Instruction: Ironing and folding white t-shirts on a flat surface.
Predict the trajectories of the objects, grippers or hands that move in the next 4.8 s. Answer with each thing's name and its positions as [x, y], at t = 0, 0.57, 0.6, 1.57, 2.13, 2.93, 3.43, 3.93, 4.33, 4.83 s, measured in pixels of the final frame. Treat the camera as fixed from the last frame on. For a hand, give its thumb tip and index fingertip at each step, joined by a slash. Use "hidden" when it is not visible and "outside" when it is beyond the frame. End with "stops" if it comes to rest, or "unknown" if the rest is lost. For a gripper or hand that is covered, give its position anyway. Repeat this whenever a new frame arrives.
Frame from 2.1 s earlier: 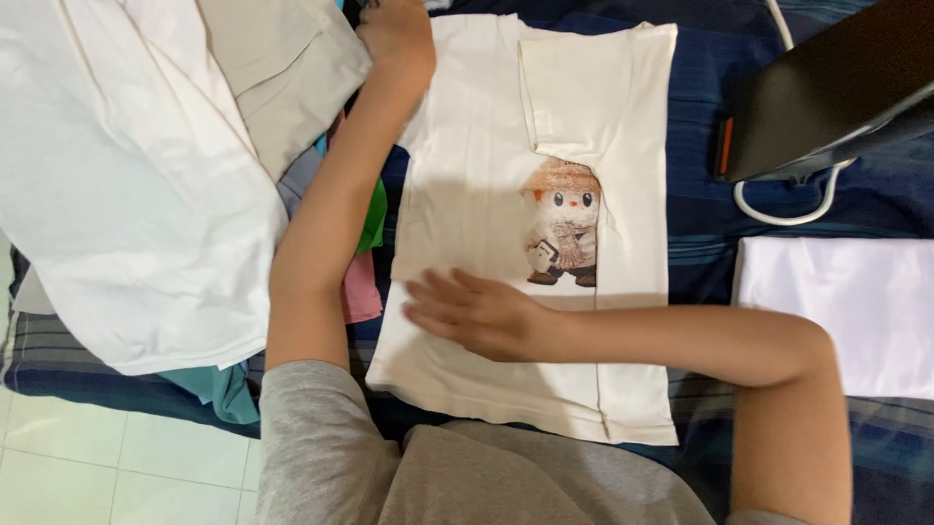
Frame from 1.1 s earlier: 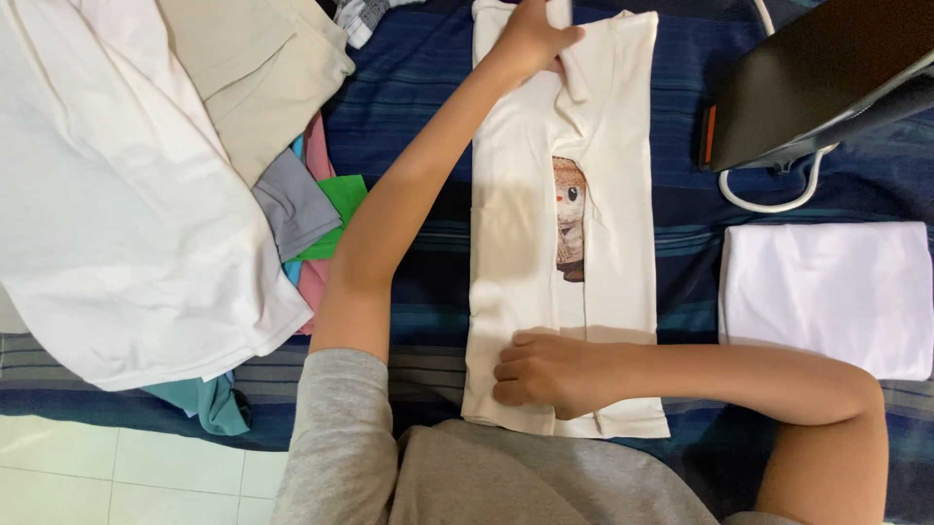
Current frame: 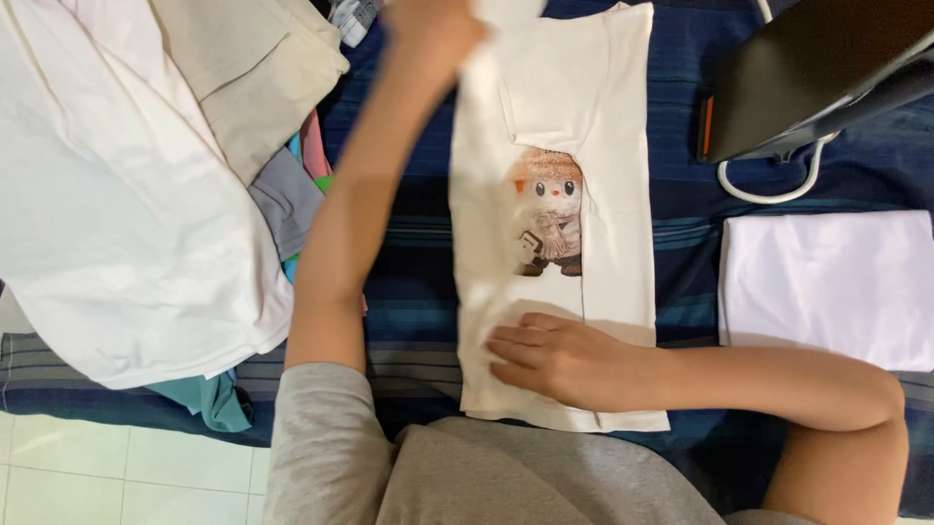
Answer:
white t-shirt with cartoon print: [555, 219] [526, 220] [526, 220] [517, 222] [514, 224] [523, 230] [547, 224] [549, 222] stops
left hand: [501, 36]/[478, 14] [541, 68]/[520, 10] [548, 71]/[524, 10] [569, 60]/[569, 42] [582, 70]/[567, 7] unknown
right hand: [525, 376]/[501, 363] [608, 381]/[556, 359] [615, 386]/[561, 362] [575, 328]/[561, 272] [599, 381]/[602, 377] [466, 373]/[421, 364] [502, 399]/[492, 389] [551, 431]/[522, 414] [531, 302]/[514, 285] [574, 86]/[605, 43]

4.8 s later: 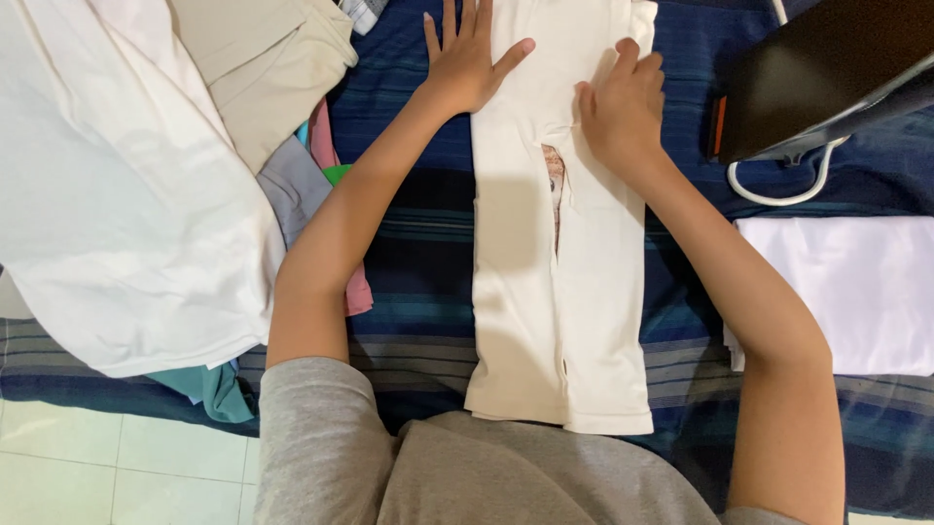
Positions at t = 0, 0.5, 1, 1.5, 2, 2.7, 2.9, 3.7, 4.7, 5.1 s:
white t-shirt with cartoon print: [559, 216] [559, 217] [556, 217] [556, 212] [554, 212] [556, 158] [560, 156] [557, 165] [554, 136] [551, 141]
left hand: [532, 48]/outside [527, 45]/outside [525, 43]/outside [478, 304]/[515, 234] [471, 329]/[494, 318] [479, 249]/[480, 240] [481, 217]/[475, 178] [481, 307]/[488, 252] [476, 66]/[478, 57] [490, 100]/[471, 33]
right hand: [589, 85]/[623, 42] [512, 157]/[514, 104] [506, 428]/[471, 356] [621, 321]/[600, 300] [631, 341]/[605, 326] [629, 242]/[619, 239] [638, 221]/[631, 205] [628, 311]/[617, 268] [621, 118]/[641, 91] [601, 138]/[627, 96]

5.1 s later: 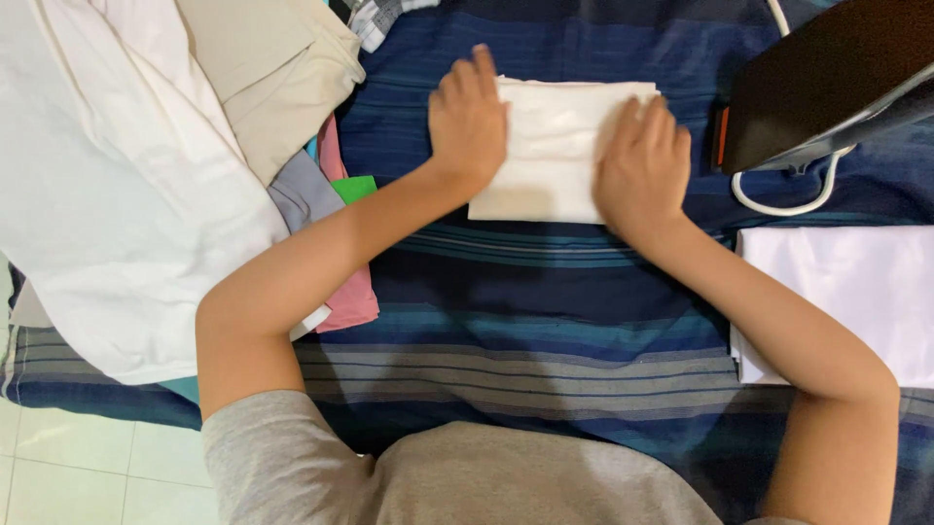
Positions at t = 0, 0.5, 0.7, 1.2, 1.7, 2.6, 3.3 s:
white t-shirt with cartoon print: [560, 150] [562, 150] [564, 152] [563, 154] [674, 176] [864, 286] [857, 286]
left hand: [500, 110]/[482, 46] [549, 161]/[537, 96] [535, 143]/[496, 80] [521, 112]/[477, 99] [566, 119]/[574, 92] [766, 238]/[727, 245] [845, 330]/[867, 247]
right hand: [609, 147]/[635, 105] [565, 153]/[602, 95] [582, 140]/[629, 86] [621, 134]/[660, 88] [792, 160]/[840, 103] outside [872, 272]/[895, 222]

